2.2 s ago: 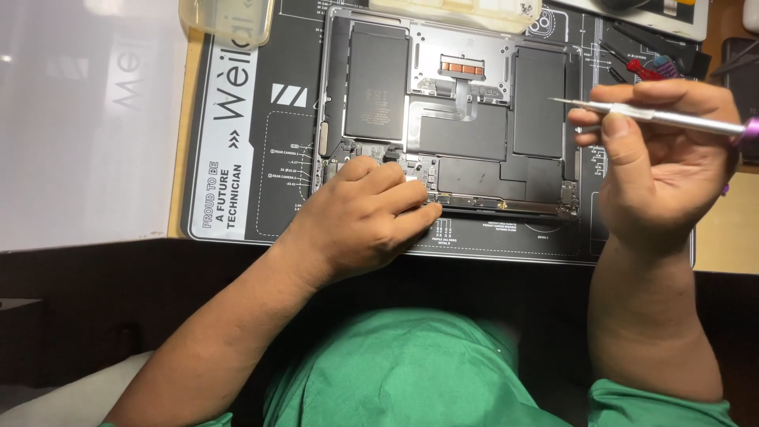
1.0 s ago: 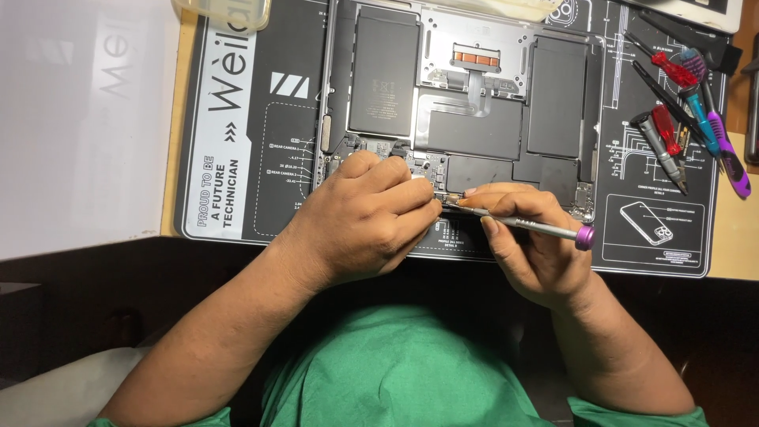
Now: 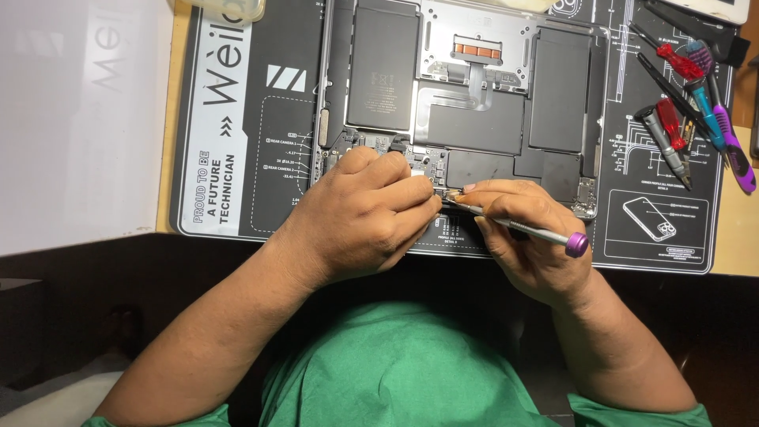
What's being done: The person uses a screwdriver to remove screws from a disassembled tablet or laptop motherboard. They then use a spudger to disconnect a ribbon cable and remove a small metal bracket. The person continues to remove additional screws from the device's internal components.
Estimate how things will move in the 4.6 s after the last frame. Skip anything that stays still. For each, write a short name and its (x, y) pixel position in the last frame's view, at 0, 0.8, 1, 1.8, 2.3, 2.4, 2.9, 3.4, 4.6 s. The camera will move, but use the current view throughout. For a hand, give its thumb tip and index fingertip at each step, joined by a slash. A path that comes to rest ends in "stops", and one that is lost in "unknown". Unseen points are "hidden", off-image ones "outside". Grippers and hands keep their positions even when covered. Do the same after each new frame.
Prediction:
silver precision screwdriver with purple cap: (521, 227) (521, 226) (520, 227) (596, 206) outside outside outside outside (478, 87)
left hand: (433, 203)/(420, 207) (440, 207)/(424, 204) (440, 207)/(428, 202) (440, 217)/(459, 201) (429, 221)/(454, 196) (432, 214)/(453, 188) (421, 179)/(434, 157) (422, 180)/(433, 156) (405, 174)/(401, 150)
right hand: (480, 219)/(487, 214) (482, 218)/(489, 216) (482, 218)/(487, 214) (545, 203)/(559, 188) outside outside outside outside (455, 109)/(443, 110)

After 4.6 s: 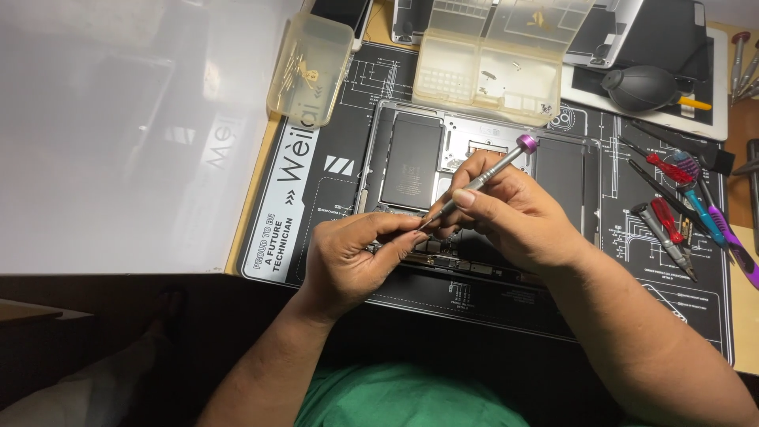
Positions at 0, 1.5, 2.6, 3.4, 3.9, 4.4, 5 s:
silver precision screwdriver with purple cap: (480, 180) (482, 187) (524, 291) (517, 287) (503, 274) (511, 275) (513, 279)
left hand: (422, 240)/(419, 222) (417, 233)/(413, 228) (440, 267)/(437, 274) (447, 272)/(433, 273) (449, 272)/(432, 274) (449, 273)/(433, 274) (445, 267)/(433, 273)
right hand: (462, 195)/(454, 195) (459, 203)/(452, 201) (495, 287)/(499, 276) (488, 281)/(491, 272) (470, 277)/(478, 264) (478, 273)/(485, 260) (480, 273)/(483, 262)

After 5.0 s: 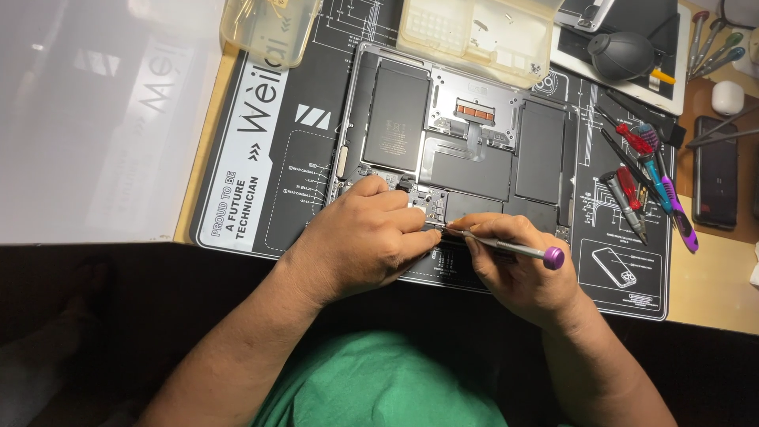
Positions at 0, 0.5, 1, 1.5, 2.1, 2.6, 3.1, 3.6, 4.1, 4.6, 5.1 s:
silver precision screwdriver with purple cap: (504, 246) (501, 247) (490, 244) (497, 246) (494, 252) (484, 244) (492, 234) (490, 229) (496, 228) (490, 234) (486, 244)
left hand: (434, 234)/(420, 240) (434, 234)/(417, 241) (439, 243)/(420, 240) (437, 237)/(417, 241) (435, 237)/(416, 242) (437, 241)/(413, 242) (435, 235)/(411, 243) (432, 234)/(413, 243) (423, 231)/(437, 236) stops
right hand: (470, 240)/(475, 229) (470, 245)/(473, 232) (458, 244)/(466, 234) (467, 242)/(471, 238) (460, 244)/(468, 239) (449, 240)/(464, 234) (458, 236)/(541, 224) (462, 234)/(530, 219) (468, 234)/(534, 220) (457, 236)/(524, 228) (485, 246)/(509, 246)

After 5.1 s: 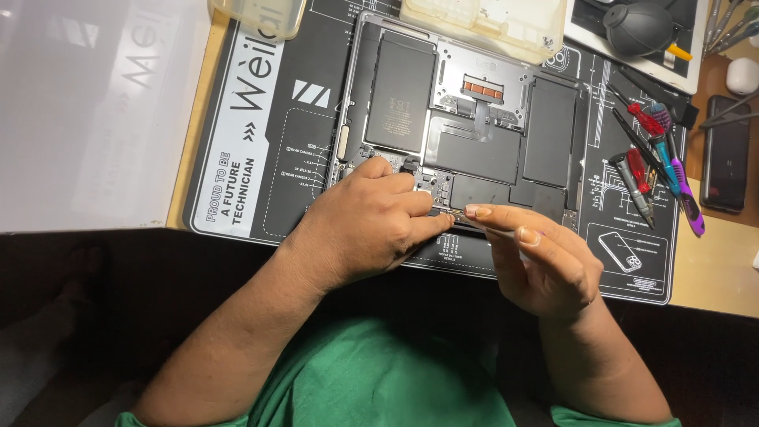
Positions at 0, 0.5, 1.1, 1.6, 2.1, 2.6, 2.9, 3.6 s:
right hand: (494, 233)/(522, 233) (494, 251)/(507, 238) (504, 242)/(508, 237) (480, 246)/(503, 246) (492, 251)/(521, 226) (501, 240)/(520, 225) (496, 236)/(521, 227) (487, 231)/(526, 227)

